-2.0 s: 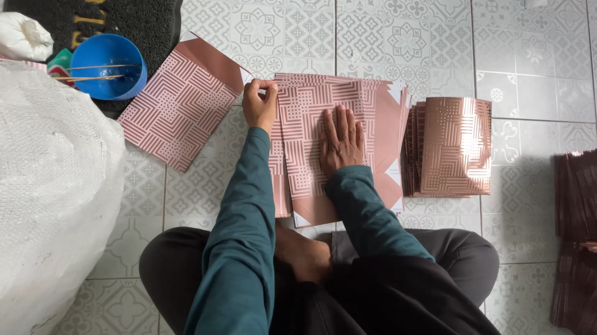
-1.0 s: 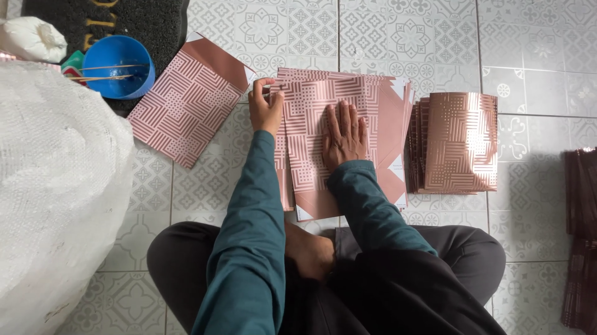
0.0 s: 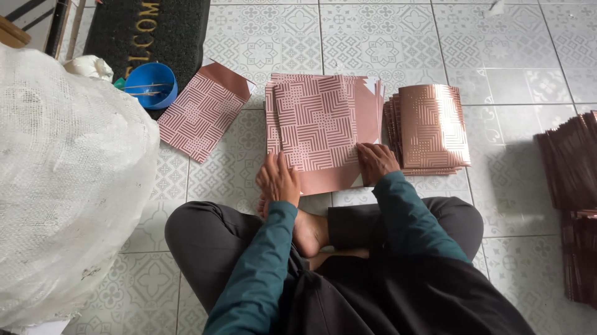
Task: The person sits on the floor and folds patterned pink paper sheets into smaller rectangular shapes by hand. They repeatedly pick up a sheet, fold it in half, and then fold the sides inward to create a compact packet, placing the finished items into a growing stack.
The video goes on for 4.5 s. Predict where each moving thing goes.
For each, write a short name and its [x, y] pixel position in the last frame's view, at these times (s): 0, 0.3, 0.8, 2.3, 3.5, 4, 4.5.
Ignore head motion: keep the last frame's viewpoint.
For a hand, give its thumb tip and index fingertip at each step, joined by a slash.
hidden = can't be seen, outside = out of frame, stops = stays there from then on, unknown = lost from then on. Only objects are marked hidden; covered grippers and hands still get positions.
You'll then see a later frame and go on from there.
pink patterned paper bag: [317, 135] [318, 134] [347, 107] [372, 117] [375, 107] [362, 101] [366, 112]
left hand: [293, 168]/[281, 152] [298, 182]/[286, 166] [369, 161]/[346, 88] [349, 157]/[356, 142] [351, 147]/[348, 150] [333, 146]/[334, 153] [341, 161]/[340, 160]
right hand: [363, 158]/[356, 143] [359, 165]/[351, 161] [375, 128]/[385, 137] [365, 175]/[363, 153] [360, 160]/[361, 151] [375, 161]/[377, 159] [376, 147]/[372, 138]

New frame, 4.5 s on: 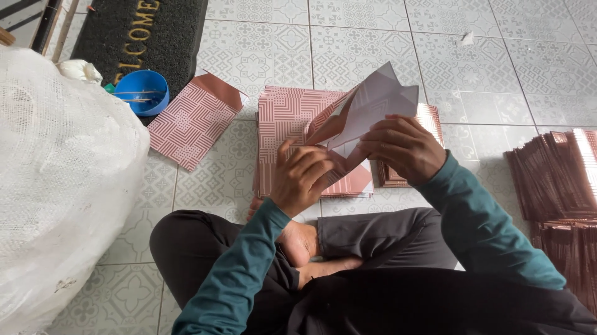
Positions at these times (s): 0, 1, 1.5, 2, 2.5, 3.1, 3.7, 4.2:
pink patterned paper bag: [356, 123] [342, 116] [340, 119] [344, 145] [347, 146] [350, 146] [335, 116] [346, 112]
left hand: [333, 169]/[332, 168] [340, 166]/[341, 163] [315, 161]/[310, 147] [309, 138]/[315, 132] [310, 141]/[314, 128] [303, 139]/[309, 131] [328, 113]/[321, 71] [333, 134]/[342, 135]
right hand: [366, 155]/[361, 147] [337, 163]/[341, 164] [361, 152]/[366, 153] [334, 131]/[333, 108] [323, 114]/[332, 110] [335, 106]/[340, 105] [374, 81]/[375, 72] [359, 139]/[342, 135]

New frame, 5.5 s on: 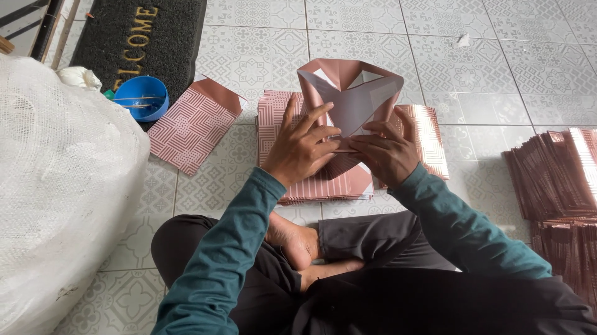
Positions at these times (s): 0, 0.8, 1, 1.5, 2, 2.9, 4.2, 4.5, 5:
pink patterned paper bag: [348, 114] [344, 114] [352, 112] [346, 119] [342, 116] [344, 121] [363, 160] [372, 160] [338, 117]
left hand: [335, 153]/[336, 147] [336, 152]/[337, 152] [339, 149]/[347, 145] [356, 175]/[344, 148] [348, 162]/[351, 154] [319, 147]/[294, 117] [323, 143]/[330, 141] [330, 141]/[339, 136] [305, 146]/[315, 141]
right hand: [349, 155]/[351, 142] [365, 156]/[364, 152] [364, 161]/[365, 157] [368, 148]/[366, 142] [359, 147]/[366, 147] [367, 155]/[371, 152] [320, 132]/[331, 133] [355, 97]/[357, 105] [368, 143]/[370, 121]

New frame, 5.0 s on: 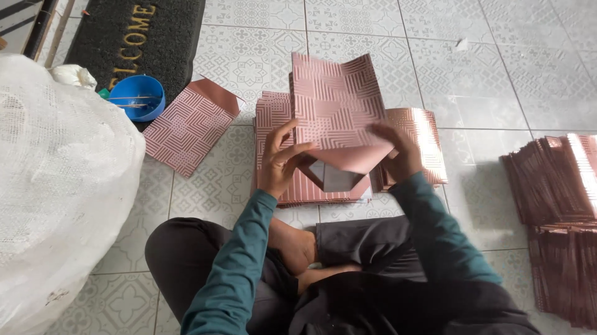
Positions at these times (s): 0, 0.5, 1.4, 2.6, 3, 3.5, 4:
pink patterned paper bag: [339, 119] [325, 140] stops
left hand: [305, 148]/[315, 143] [287, 170]/[296, 148] [291, 164]/[294, 164] [295, 159]/[292, 156] [299, 153]/[289, 145] [318, 176]/[304, 155] [317, 174]/[301, 153]
right hand: [369, 146]/[371, 123] [351, 171]/[349, 152] [351, 166]/[348, 161] [348, 161]/[350, 157] [345, 158]/[354, 141] [336, 173]/[341, 157] [333, 175]/[338, 156]

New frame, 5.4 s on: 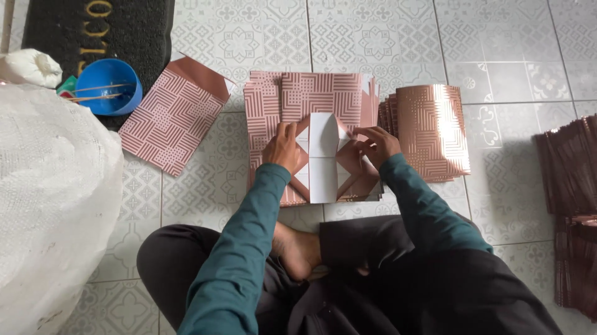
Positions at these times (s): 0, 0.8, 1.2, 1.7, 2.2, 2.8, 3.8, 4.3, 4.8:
left hand: [297, 152]/[294, 126] [302, 175]/[303, 155] [310, 185]/[302, 161] [307, 185]/[301, 160] [319, 213]/[312, 164] [297, 198]/[309, 182] [314, 174]/[313, 169] [319, 179]/[334, 169] [320, 187]/[335, 169]
right hand: [361, 142]/[355, 129] [356, 164]/[339, 155] [305, 169]/[303, 157] [338, 161]/[337, 155] [343, 182]/[336, 165] [340, 210]/[342, 185] [303, 203]/[303, 195] [296, 205]/[294, 199] [334, 197]/[330, 191]

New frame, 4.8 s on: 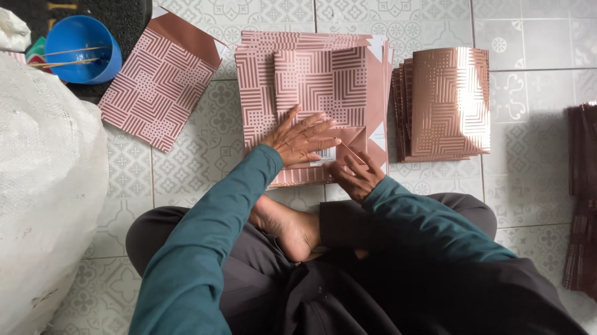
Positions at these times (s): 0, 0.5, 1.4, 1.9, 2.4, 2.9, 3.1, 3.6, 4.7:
pink patterned paper bag: [321, 107] [321, 108] [323, 107] [319, 108] [320, 109] [320, 107] [319, 107] [321, 108] [311, 77]
left hand: [320, 163]/[338, 143] [321, 161]/[338, 141] [322, 158]/[339, 138] [319, 150]/[338, 139] [321, 149]/[333, 141] [306, 152]/[315, 143] [294, 159]/[306, 145] [273, 189]/[281, 172] [273, 145]/[267, 133]
right hand: [335, 175]/[332, 168] [368, 172]/[366, 168] [383, 176]/[381, 172] [349, 160]/[346, 151] [367, 164]/[365, 157] [334, 151]/[317, 139] [332, 150]/[316, 139] [329, 152]/[317, 137] [337, 130]/[334, 122]

